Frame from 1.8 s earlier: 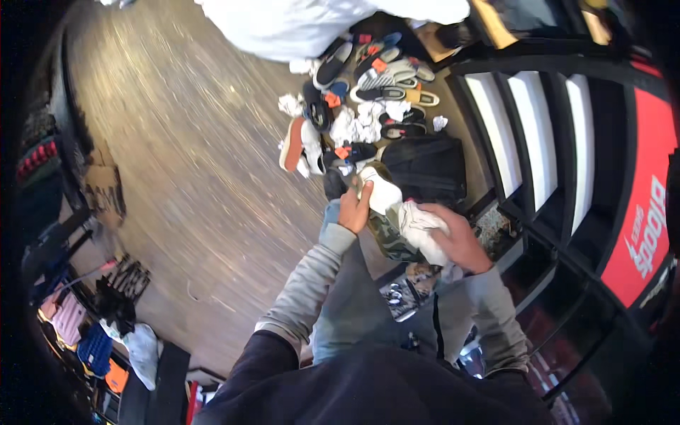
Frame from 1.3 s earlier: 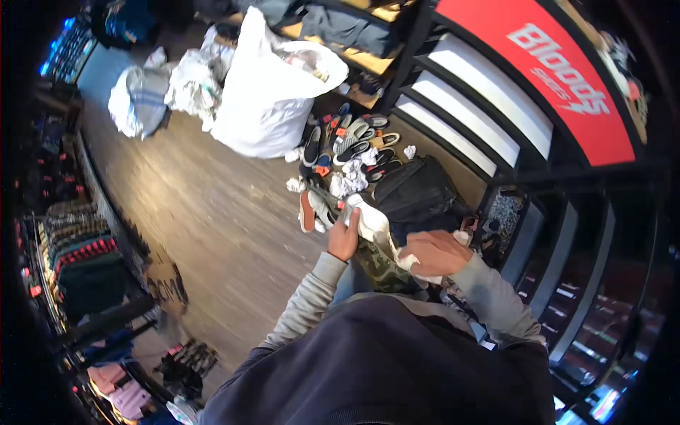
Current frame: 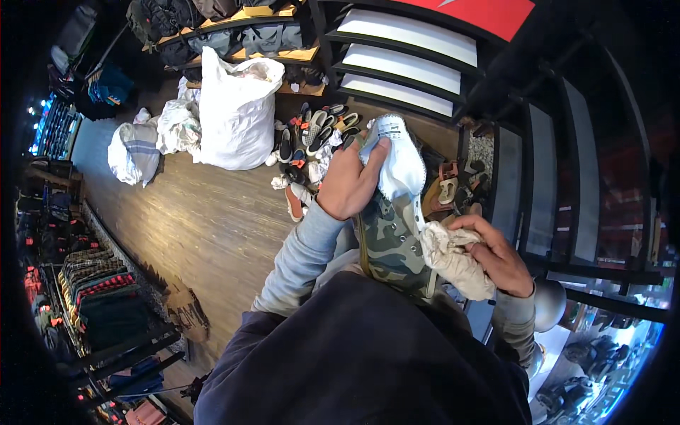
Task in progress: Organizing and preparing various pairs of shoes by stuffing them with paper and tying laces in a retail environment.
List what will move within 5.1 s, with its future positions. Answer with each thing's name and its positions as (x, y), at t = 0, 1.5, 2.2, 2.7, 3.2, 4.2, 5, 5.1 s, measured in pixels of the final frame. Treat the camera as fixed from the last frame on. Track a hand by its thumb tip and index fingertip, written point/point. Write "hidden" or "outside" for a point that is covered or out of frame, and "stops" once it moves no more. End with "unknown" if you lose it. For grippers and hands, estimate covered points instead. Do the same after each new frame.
camouflage high-top sneaker: (395, 228) (396, 242) (381, 237) (383, 236) (345, 232) (252, 222) (280, 235) (276, 228)
crumpled cream paper wad: (455, 258) (419, 244) (400, 229) hidden hidden hidden (278, 238) (274, 231)
olive green shoelace: hidden hidden (363, 216) (365, 215) (326, 215) hidden (275, 216) (274, 215)
left hand: (386, 143)/(369, 134) (368, 164)/(367, 176) (338, 193)/(367, 188) (351, 201)/(371, 197) (295, 209)/(326, 190) (248, 211)/(259, 209) (262, 230)/(265, 228) (260, 228)/(269, 223)
right hand: (473, 251)/(454, 228) (431, 268)/(410, 235) (409, 249)/(400, 227) (391, 221)/(394, 213) (390, 277)/(377, 269) (229, 194)/(229, 195) (328, 170)/(339, 157) (335, 173)/(336, 164)

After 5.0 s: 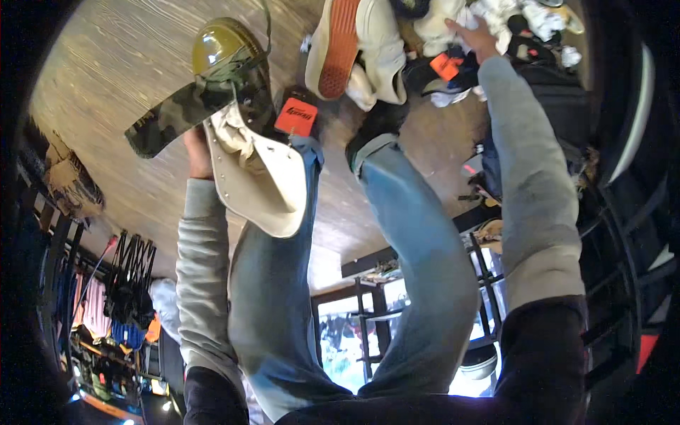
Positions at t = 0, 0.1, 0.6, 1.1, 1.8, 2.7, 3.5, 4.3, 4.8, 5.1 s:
camouflage high-top sneaker: (246, 130) (245, 140) (248, 277) hidden (467, 389) (505, 397) (513, 397) (514, 389) (515, 389) (516, 396)
crumpled cream paper wad: (238, 140) (238, 151) (221, 267) hidden hidden hidden hidden hidden hidden hidden
crumpled white paper wad: (467, 23) (447, 21) hidden hidden outside (507, 417) hidden hidden hidden hidden
olive green shoelace: (246, 62) (250, 81) (248, 297) hidden hidden hidden (515, 394) (516, 384) (519, 383) (519, 389)
left hand: (194, 109)/(205, 91) (192, 127)/(224, 110) (104, 230)/(120, 164) unknown
right hand: (444, 20)/(474, 15) (444, 30)/(457, 17) unknown

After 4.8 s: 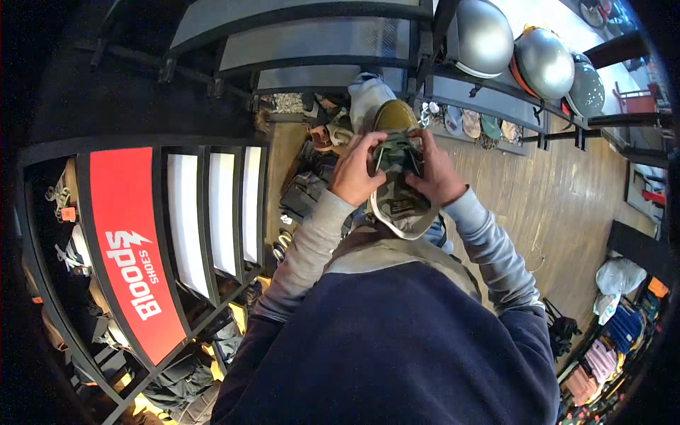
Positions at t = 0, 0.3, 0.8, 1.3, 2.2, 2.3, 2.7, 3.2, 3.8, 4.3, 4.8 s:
camouflage high-top sneaker: (399, 172) (400, 177) (403, 183) (391, 181) (394, 179) (395, 178) (385, 178) (413, 179) (411, 178) (404, 182) (396, 187)
olive green shoelace: (396, 143) (398, 144) (402, 147) (418, 164) (401, 157) (401, 156) (392, 156) (412, 148) (404, 143) (371, 140) (380, 130)
left hand: (383, 173)/(384, 141) (394, 194)/(402, 168) (388, 183)/(386, 159) (367, 187)/(368, 159) (262, 193)/(260, 200) (260, 193)/(260, 198) (241, 198)/(246, 209) (247, 237)/(246, 247) (234, 172)/(240, 163) (349, 141)/(355, 110) (383, 161)/(378, 145)
right hand: (410, 173)/(415, 134) (424, 196)/(425, 157) (427, 180)/(424, 161) (465, 171)/(469, 166) (528, 177)/(534, 184) (540, 179)/(546, 178) (604, 152)/(601, 166) (532, 242)/(534, 251) (531, 167)/(524, 161) (392, 168)/(396, 146) (376, 130)/(384, 129)

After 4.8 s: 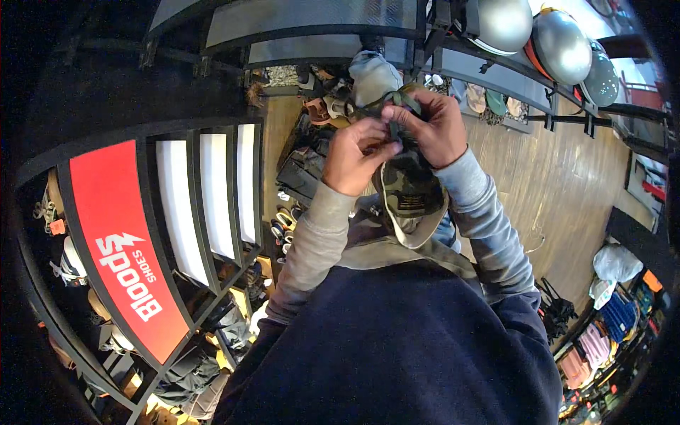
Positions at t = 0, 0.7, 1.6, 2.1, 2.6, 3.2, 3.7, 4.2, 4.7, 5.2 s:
camouflage high-top sneaker: (410, 175) (421, 166) (423, 161) (428, 158) (430, 161) (419, 157) (415, 164) (400, 165) (385, 164) (385, 162)
olive green shoelace: (393, 112) (390, 126) (423, 119) (411, 125) (415, 130) (422, 117) (428, 128) (411, 130) (413, 133) (408, 131)
left hand: (396, 146)/(389, 127) (380, 118)/(364, 107) (417, 142)/(415, 121) (409, 136)/(405, 131) (415, 143)/(411, 138) (411, 151)/(374, 108) (426, 150)/(415, 145) (414, 159)/(402, 158) (392, 157)/(389, 149) (395, 161)/(391, 149)
right hand: (389, 112)/(397, 110) (414, 154)/(423, 143) (421, 130)/(425, 121) (431, 143)/(433, 133) (428, 144)/(433, 135) (441, 128)/(430, 119) (479, 95)/(472, 100) (455, 115)/(443, 119) (417, 152)/(417, 139) (415, 149)/(419, 140)

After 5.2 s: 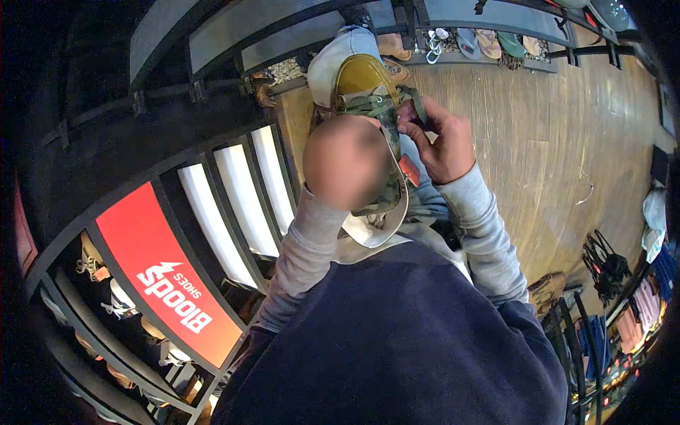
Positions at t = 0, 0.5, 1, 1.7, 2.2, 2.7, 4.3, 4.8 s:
camouflage high-top sneaker: (372, 149) (380, 143) (395, 139) (402, 138) (398, 132) (402, 130) (405, 144) (385, 149)
olive green shoelace: (391, 106) (405, 111) (390, 102) (390, 95) (386, 99) (396, 103) (475, 104) (345, 70)
left hand: (383, 144)/(375, 132) (387, 139)/(379, 137) (396, 136)/(387, 127) (400, 180)/(400, 141) (404, 152)/(402, 139) (415, 126)/(409, 109) (446, 110)/(474, 104) (244, 82)/(285, 90)
right hand: (405, 125)/(407, 113) (426, 121)/(445, 90) (413, 139)/(401, 120) (423, 122)/(413, 111) (430, 125)/(431, 119) (434, 127)/(417, 109) unknown

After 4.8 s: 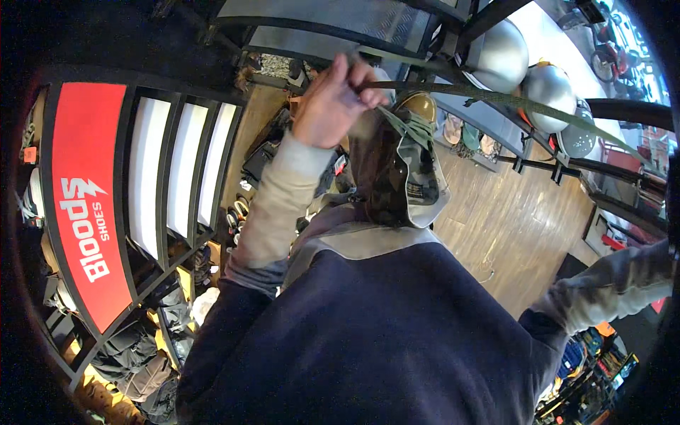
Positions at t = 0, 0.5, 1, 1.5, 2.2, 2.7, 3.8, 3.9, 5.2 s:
camouflage high-top sneaker: (406, 161) (387, 158) (400, 163) (396, 163) (390, 163) (375, 167) (390, 159) (390, 158) (382, 160)
olive green shoelace: (409, 101) (395, 146) (399, 143) (397, 142) (391, 138) (377, 141) (444, 149) (444, 149) (387, 138)
left hand: (335, 59)/(357, 86) (311, 136)/(309, 136) (393, 152)/(371, 146) (365, 141)/(353, 142) (296, 165)/(297, 163) (214, 203)/(210, 212) (406, 165)/(407, 142) (405, 161)/(407, 143) (395, 176)/(385, 156)

